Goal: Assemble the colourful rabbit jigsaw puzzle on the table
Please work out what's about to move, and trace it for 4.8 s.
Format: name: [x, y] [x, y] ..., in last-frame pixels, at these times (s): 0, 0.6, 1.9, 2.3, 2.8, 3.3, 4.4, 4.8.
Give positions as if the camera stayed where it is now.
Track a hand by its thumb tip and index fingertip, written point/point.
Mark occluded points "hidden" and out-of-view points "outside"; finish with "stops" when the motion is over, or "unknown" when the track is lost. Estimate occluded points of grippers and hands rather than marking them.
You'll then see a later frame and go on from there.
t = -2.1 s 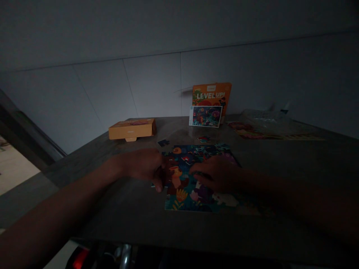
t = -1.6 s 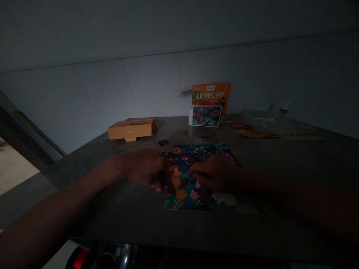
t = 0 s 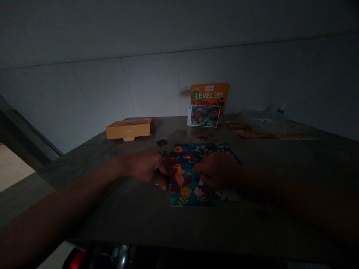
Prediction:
dark blue puzzle piece: [162, 142] [162, 142] [170, 139] [170, 153] [170, 156] hidden hidden hidden
teal leaf-pattern puzzle piece: hidden hidden [204, 144] [206, 141] [206, 134] hidden [166, 188] [159, 197]
left hand: [166, 190]/[170, 189] [153, 143]/[151, 142] [168, 143]/[164, 144] [175, 159]/[179, 150] [176, 159]/[184, 152] [175, 161]/[179, 162] [166, 180]/[173, 180] [162, 188]/[167, 191]
right hand: [201, 173]/[200, 174] [211, 146]/[208, 149] [206, 148]/[201, 141] [207, 138]/[208, 141] [210, 131]/[213, 136] unknown

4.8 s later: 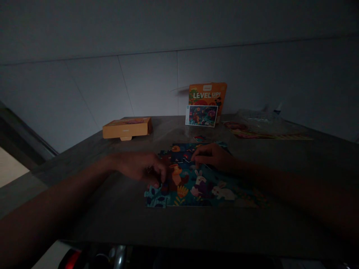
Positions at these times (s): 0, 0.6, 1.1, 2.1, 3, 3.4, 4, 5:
teal leaf-pattern puzzle piece: [155, 197] [156, 198] [156, 198] [155, 198] [166, 193] stops
left hand: [159, 188]/[164, 190] [157, 206]/[162, 186] [155, 203]/[162, 186] [164, 198]/[157, 189] [154, 169]/[152, 164] [157, 165]/[154, 164] [161, 164]/[159, 163] [162, 158]/[162, 161]
right hand: [193, 159]/[194, 164] [194, 161]/[193, 164] [194, 162]/[193, 165] [194, 160]/[194, 163] [226, 134]/[221, 133] [216, 143]/[218, 142] [216, 141]/[220, 144] [211, 136]/[210, 140]

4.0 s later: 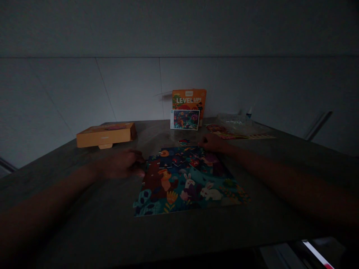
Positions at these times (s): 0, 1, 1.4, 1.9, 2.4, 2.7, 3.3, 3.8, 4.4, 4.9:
dark blue puzzle piece: hidden hidden hidden hidden [151, 152] [150, 152] [147, 152] [141, 149] hidden hidden
teal and navy puzzle piece: hidden hidden hidden hidden [193, 151] [193, 150] [197, 140] [194, 151] [190, 152] [189, 151]
left hand: [145, 171]/[142, 171] [145, 165]/[146, 168] [157, 170]/[166, 163] [163, 167]/[164, 159] [149, 154]/[153, 149] [149, 153]/[153, 154] [148, 154]/[149, 148] [144, 151]/[140, 148] [167, 176]/[174, 163] unknown
right hand: [199, 144]/[203, 146] [194, 140]/[194, 143] [192, 144]/[191, 145] [191, 144]/[191, 146] [191, 145]/[192, 148] [191, 143]/[191, 145] [197, 134]/[197, 138] [201, 152]/[197, 147] [196, 158]/[201, 155] [196, 156]/[193, 145]

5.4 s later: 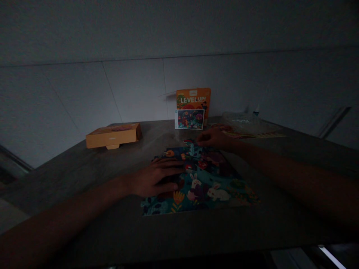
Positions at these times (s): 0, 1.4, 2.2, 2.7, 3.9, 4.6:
blue puzzle piece with pink mushroom: hidden [158, 150] hidden hidden [160, 148] [143, 152]
left hand: [177, 188]/[189, 170] [157, 151]/[161, 147] [171, 175]/[180, 167] [170, 180]/[182, 171] [163, 151]/[163, 146] [144, 149]/[145, 148]
right hand: [197, 145]/[197, 144] [191, 148]/[188, 149] [197, 153]/[199, 147] [197, 158]/[200, 148] [179, 161]/[180, 159] [181, 164]/[179, 162]

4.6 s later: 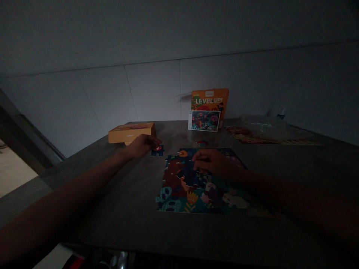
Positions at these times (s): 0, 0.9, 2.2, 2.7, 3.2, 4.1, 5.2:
blue puzzle piece with pink mushroom: [158, 150] [180, 156] hidden hidden hidden hidden hidden
teal and navy puzzle piece: hidden hidden [205, 153] [211, 150] [231, 133] [211, 156] hidden
left hand: [159, 147]/[160, 147] [182, 158]/[185, 154] [183, 167]/[186, 164] [185, 177]/[187, 158] [180, 171]/[186, 159] [182, 178]/[189, 163] [179, 187]/[184, 173]
right hand: [195, 165]/[193, 163] [194, 165]/[192, 163] [208, 160]/[214, 154] [208, 158]/[208, 152] [229, 137]/[231, 138] [214, 152]/[215, 149] [208, 192]/[203, 180]

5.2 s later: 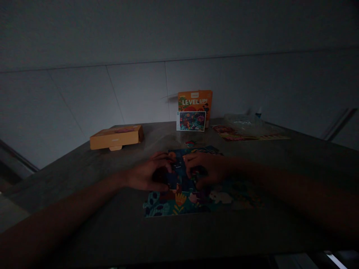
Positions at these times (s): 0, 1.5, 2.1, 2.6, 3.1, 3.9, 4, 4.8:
left hand: [167, 190]/[172, 175] [168, 172]/[170, 174] [167, 171]/[171, 171] [168, 171]/[171, 172] [167, 171]/[171, 172] [176, 192]/[182, 186] [177, 196]/[186, 187] [161, 150]/[159, 148]
right hand: [195, 191]/[191, 180] [199, 162]/[197, 152] [196, 169]/[192, 162] [196, 173]/[192, 163] [196, 199]/[193, 178] [195, 193]/[178, 173] [190, 188]/[188, 181] [189, 151]/[189, 156]

